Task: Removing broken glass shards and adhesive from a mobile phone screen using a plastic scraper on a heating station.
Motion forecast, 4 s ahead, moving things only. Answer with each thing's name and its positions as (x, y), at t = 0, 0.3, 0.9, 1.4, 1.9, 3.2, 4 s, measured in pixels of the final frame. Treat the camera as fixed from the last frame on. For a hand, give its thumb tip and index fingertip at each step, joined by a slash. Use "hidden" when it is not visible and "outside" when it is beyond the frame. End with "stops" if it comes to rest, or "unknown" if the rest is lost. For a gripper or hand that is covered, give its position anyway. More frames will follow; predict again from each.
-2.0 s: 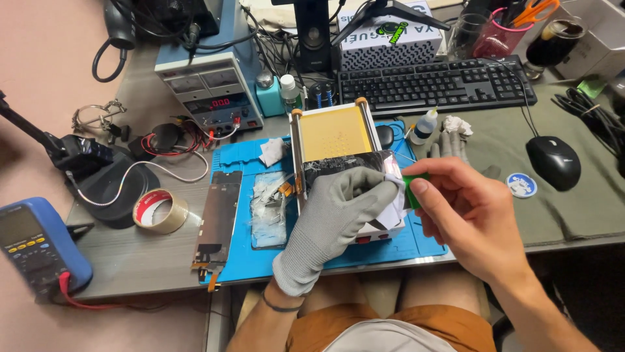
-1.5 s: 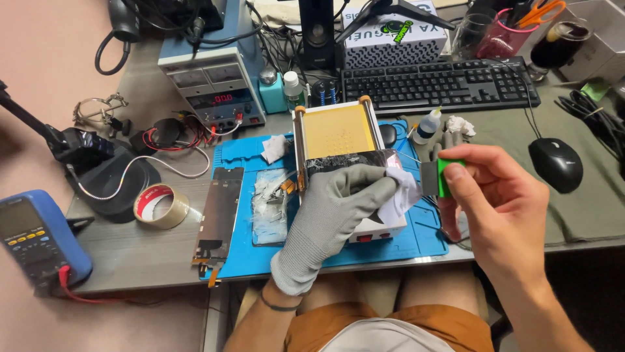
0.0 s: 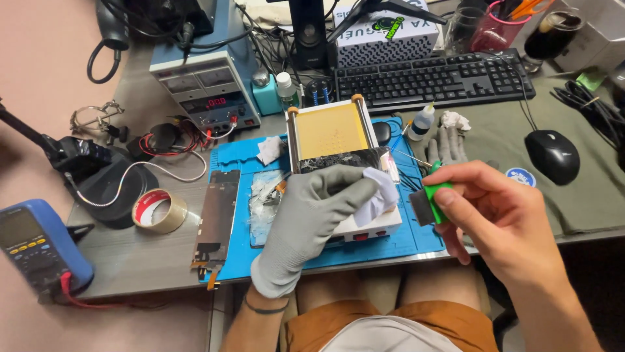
green scraper with metal blade: (430, 203) (428, 200) (418, 205) (432, 194) (420, 191) (468, 187) (472, 172)
white paper wipe: (377, 197) (401, 213) (394, 210) (393, 199) (396, 207) (393, 196) (457, 158)
left hand: (375, 182)/(387, 192) (392, 202)/(405, 198) (398, 200)/(409, 209) (385, 190)/(397, 218) (388, 197)/(409, 186) (377, 194)/(398, 184) (359, 188)/(373, 177)
right hand: (439, 195)/(428, 188) (437, 194)/(429, 183) (418, 204)/(425, 193) (438, 188)/(443, 180) (421, 186)/(426, 176) (475, 181)/(470, 177) (483, 174)/(485, 170)

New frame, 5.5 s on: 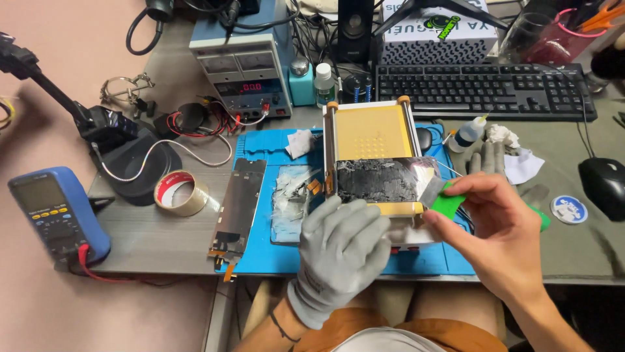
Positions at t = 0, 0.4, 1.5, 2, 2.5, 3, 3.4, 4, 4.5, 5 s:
green scraper with metal blade: (442, 199) (427, 251) (482, 222) (454, 242) (480, 231) (461, 220) (434, 221) (438, 221) (436, 222) (457, 205)
left hand: (385, 233)/(386, 220) (367, 238)/(376, 211) (348, 238)/(423, 243) (361, 239)/(419, 222) (368, 243)/(391, 218) (413, 239)/(412, 228) (406, 234)/(409, 227) stops
right hand: (431, 218)/(451, 194) (437, 266)/(430, 240) (472, 235)/(479, 214) (444, 253)/(443, 237) (469, 241)/(486, 215) (457, 230)/(456, 209) (432, 227)/(433, 211) (443, 226)/(436, 216) (432, 227)/(433, 211) (464, 214)/(458, 206)

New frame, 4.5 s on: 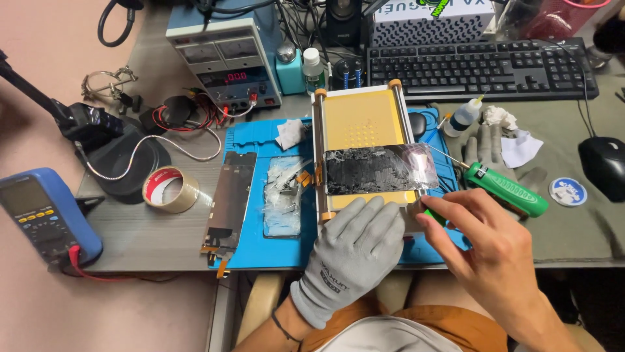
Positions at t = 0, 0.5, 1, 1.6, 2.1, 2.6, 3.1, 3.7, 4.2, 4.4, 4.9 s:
green scraper with metal blade: (430, 213) (451, 194) (441, 181) (431, 183) (436, 185) (449, 201) (442, 203) (454, 193) (438, 184) (438, 187) (451, 190)
right hand: (425, 218)/(426, 201) (458, 204)/(453, 196) (446, 178)/(452, 168) (434, 182)/(431, 171) (448, 189)/(442, 180) (444, 207)/(445, 192) (441, 214)/(433, 198) (452, 207)/(443, 188) (442, 201)/(455, 177) (441, 203)/(454, 181) (457, 198)/(457, 180)

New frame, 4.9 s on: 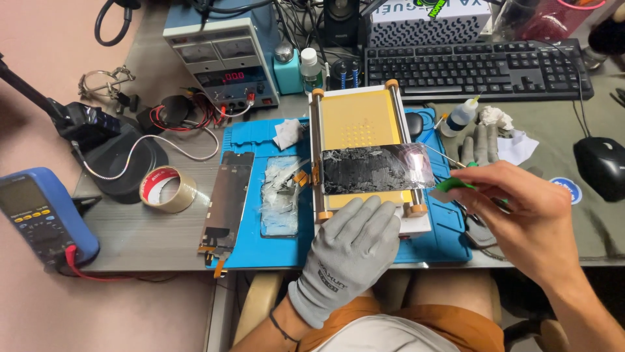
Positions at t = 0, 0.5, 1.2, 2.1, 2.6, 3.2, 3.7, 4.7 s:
green scraper with metal blade: (447, 189) (429, 184) (453, 195) (422, 259) (420, 257) (423, 185) (400, 160) (389, 160)
left hand: (393, 220)/(398, 217) (395, 221)/(398, 220) (398, 227)/(399, 219) (407, 275)/(403, 250) (403, 266)/(409, 248) (390, 229)/(380, 206) (421, 223)/(385, 180) (409, 224)/(387, 186)
right hand: (453, 197)/(453, 179) (438, 194)/(442, 171) (464, 210)/(473, 204) (430, 279)/(439, 280) (416, 281)/(426, 269) (424, 207)/(428, 189) (403, 176)/(397, 163) (392, 178)/(387, 168)

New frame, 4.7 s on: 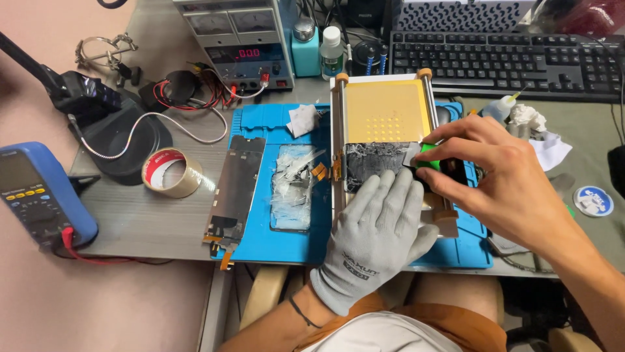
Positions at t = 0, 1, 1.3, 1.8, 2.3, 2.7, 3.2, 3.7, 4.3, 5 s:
green scraper with metal blade: (422, 156) (416, 153) (415, 151) (411, 151) (395, 145) (391, 143) (388, 141) (390, 145) (388, 142) (386, 139)
right hand: (424, 176)/(419, 165) (421, 170)/(410, 162) (420, 168)/(408, 161) (416, 168)/(404, 161) (399, 162)/(393, 157) (394, 161)/(389, 155) (390, 157)/(385, 152) (393, 164)/(387, 156) (390, 160)/(385, 152) (386, 154)/(379, 149)

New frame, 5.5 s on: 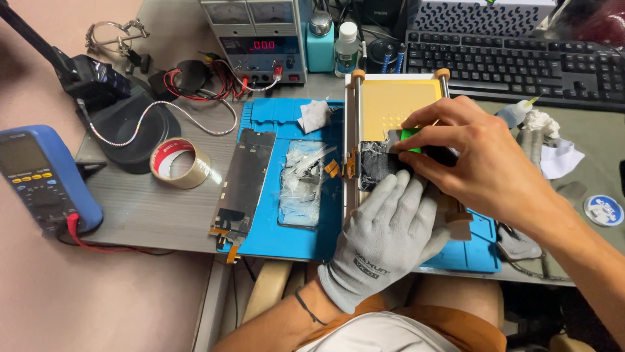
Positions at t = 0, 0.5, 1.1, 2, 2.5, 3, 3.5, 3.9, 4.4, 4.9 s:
green scraper with metal blade: (404, 141) (404, 146) (401, 142) (395, 133) (408, 137) (409, 140) (395, 149) (348, 155) (332, 154) (351, 151)
left hand: (460, 229)/(429, 198) (458, 226)/(428, 203) (456, 225)/(428, 199) (456, 219)/(429, 200) (454, 219)/(432, 185) (414, 211)/(402, 172) (360, 161)/(359, 123) (330, 155)/(335, 138) (309, 149)/(316, 141) (284, 178)/(305, 158)
right hand: (404, 158)/(395, 151) (407, 164)/(396, 157) (402, 160)/(394, 153) (398, 149)/(389, 140) (411, 152)/(404, 142) (413, 153)/(408, 144) (399, 165)/(400, 146) (352, 173)/(348, 140) (333, 169)/(349, 131) (354, 165)/(374, 135)

